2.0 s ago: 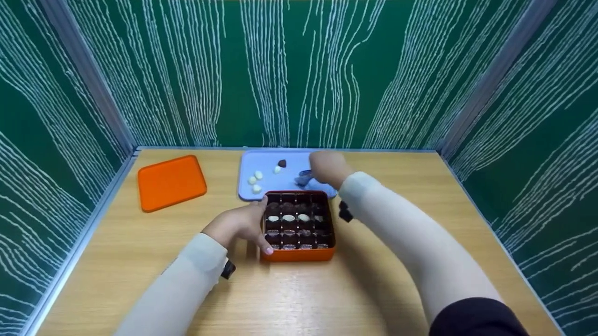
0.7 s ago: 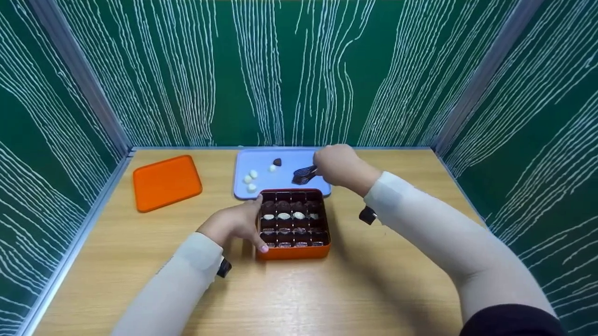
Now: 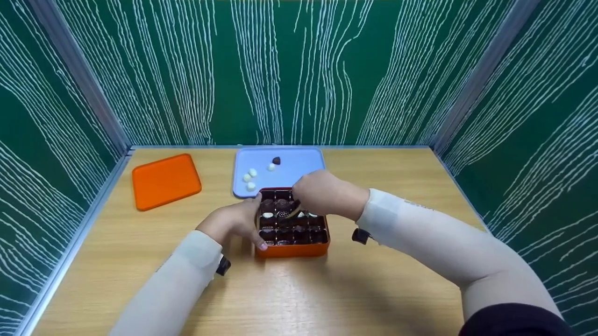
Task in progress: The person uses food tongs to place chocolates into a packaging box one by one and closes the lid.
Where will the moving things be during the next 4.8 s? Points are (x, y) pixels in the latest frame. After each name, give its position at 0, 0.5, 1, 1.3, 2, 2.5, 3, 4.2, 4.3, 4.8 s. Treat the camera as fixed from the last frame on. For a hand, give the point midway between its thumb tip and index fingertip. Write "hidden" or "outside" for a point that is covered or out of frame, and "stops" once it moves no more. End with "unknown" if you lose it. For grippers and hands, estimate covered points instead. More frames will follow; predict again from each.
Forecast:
metal food tongs: (297, 207) (289, 215) (294, 195) (298, 161) (285, 161) (309, 169) (315, 172) (277, 211) (275, 214) (265, 217)
dark chocolate: (282, 215) (283, 229) stops
dark chocolate: (277, 161) (277, 161) (277, 161) (277, 161) (276, 161) (300, 174) (306, 178) (267, 219) (267, 222) (268, 229)
right hand: (317, 204) (307, 207) (312, 193) (311, 167) (298, 161) (323, 165) (328, 170) (297, 206) (295, 207) (288, 208)

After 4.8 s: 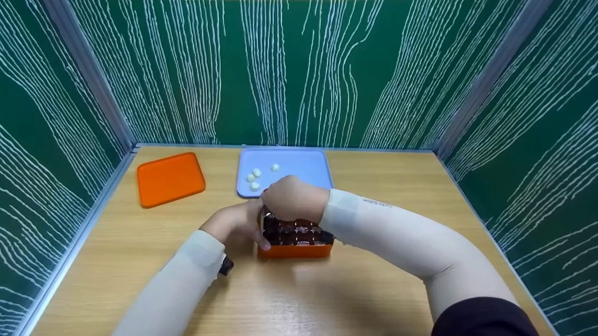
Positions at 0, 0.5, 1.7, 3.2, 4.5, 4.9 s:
metal food tongs: (269, 217) (268, 216) (320, 173) (289, 161) (308, 167) (333, 197)
white chocolate: (276, 167) (276, 167) (276, 167) (276, 167) (295, 171) (314, 205)
right hand: (292, 208) (293, 209) (341, 181) (302, 162) (323, 170) (349, 203)

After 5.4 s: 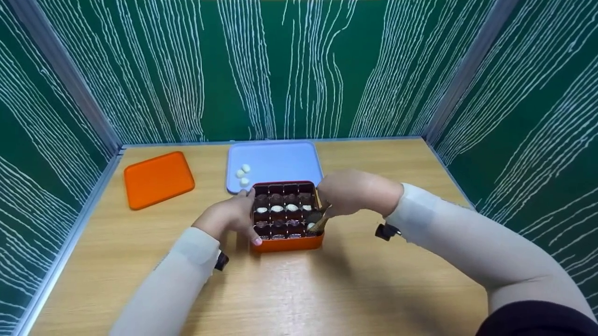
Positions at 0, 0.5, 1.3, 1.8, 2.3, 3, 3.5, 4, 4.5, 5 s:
metal food tongs: (322, 212) (315, 224) (266, 169) (255, 176) (272, 168) (308, 211) (303, 221) (300, 223) (295, 191) (266, 159)
white chocolate: (244, 181) (244, 181) (244, 181) (243, 181) (259, 174) (293, 220) (292, 231) stops
right hand: (342, 213) (332, 223) (284, 171) (271, 176) (287, 170) (330, 208) (323, 219) (317, 225) (308, 196) (280, 161)

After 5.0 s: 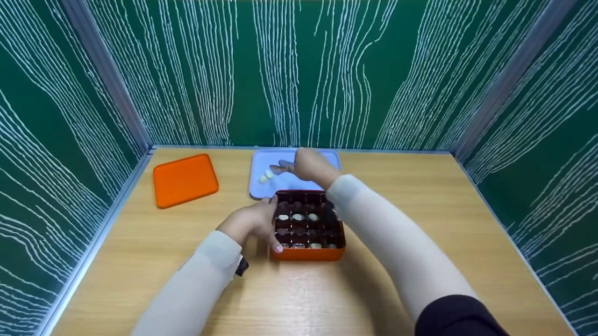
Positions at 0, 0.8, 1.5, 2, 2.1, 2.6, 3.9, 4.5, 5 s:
metal food tongs: (290, 167) (278, 172) (313, 174) (319, 223) (318, 227) (308, 234) (286, 170) (271, 177) (285, 172)
white chocolate: (269, 174) (268, 175) (297, 178) (300, 233) (300, 237) (297, 244) stops
white chocolate: (263, 178) (263, 178) (263, 178) (263, 178) (263, 178) (263, 178) (263, 178) (261, 180) (272, 189)
right hand: (304, 170) (294, 173) (326, 182) (336, 226) (338, 229) (326, 234) (301, 174) (284, 178) (296, 176)

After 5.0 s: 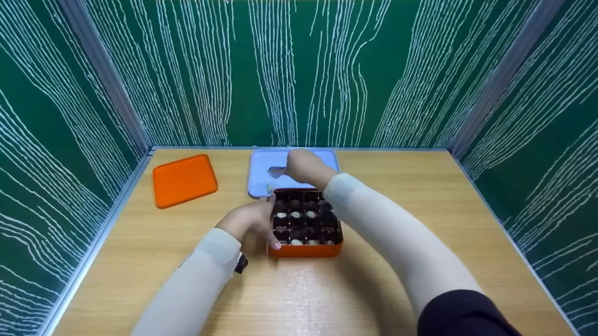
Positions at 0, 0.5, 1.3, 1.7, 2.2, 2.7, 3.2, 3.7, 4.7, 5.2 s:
metal food tongs: (283, 171) (293, 179) (331, 165) (341, 161) (337, 171) (335, 171) (332, 170) (314, 192) (293, 228) (299, 217)
white chocolate: (270, 188) (277, 183) (321, 166) (324, 173) (322, 173) (320, 173) (317, 172) (294, 197) (279, 239) (279, 242)
right hand: (294, 174) (308, 181) (342, 168) (354, 170) (353, 176) (350, 176) (349, 173) (331, 194) (310, 228) (318, 219)

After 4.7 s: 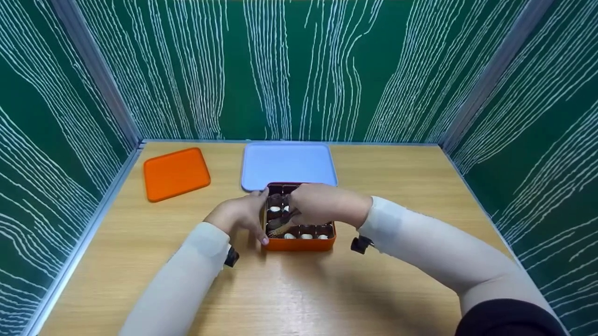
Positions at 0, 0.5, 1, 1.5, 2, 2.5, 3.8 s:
metal food tongs: (288, 221) (293, 209) (328, 171) (366, 167) (368, 171) (366, 173) (370, 170)
right hand: (305, 221) (313, 212) (346, 176) (378, 168) (380, 178) (380, 178) (338, 190)

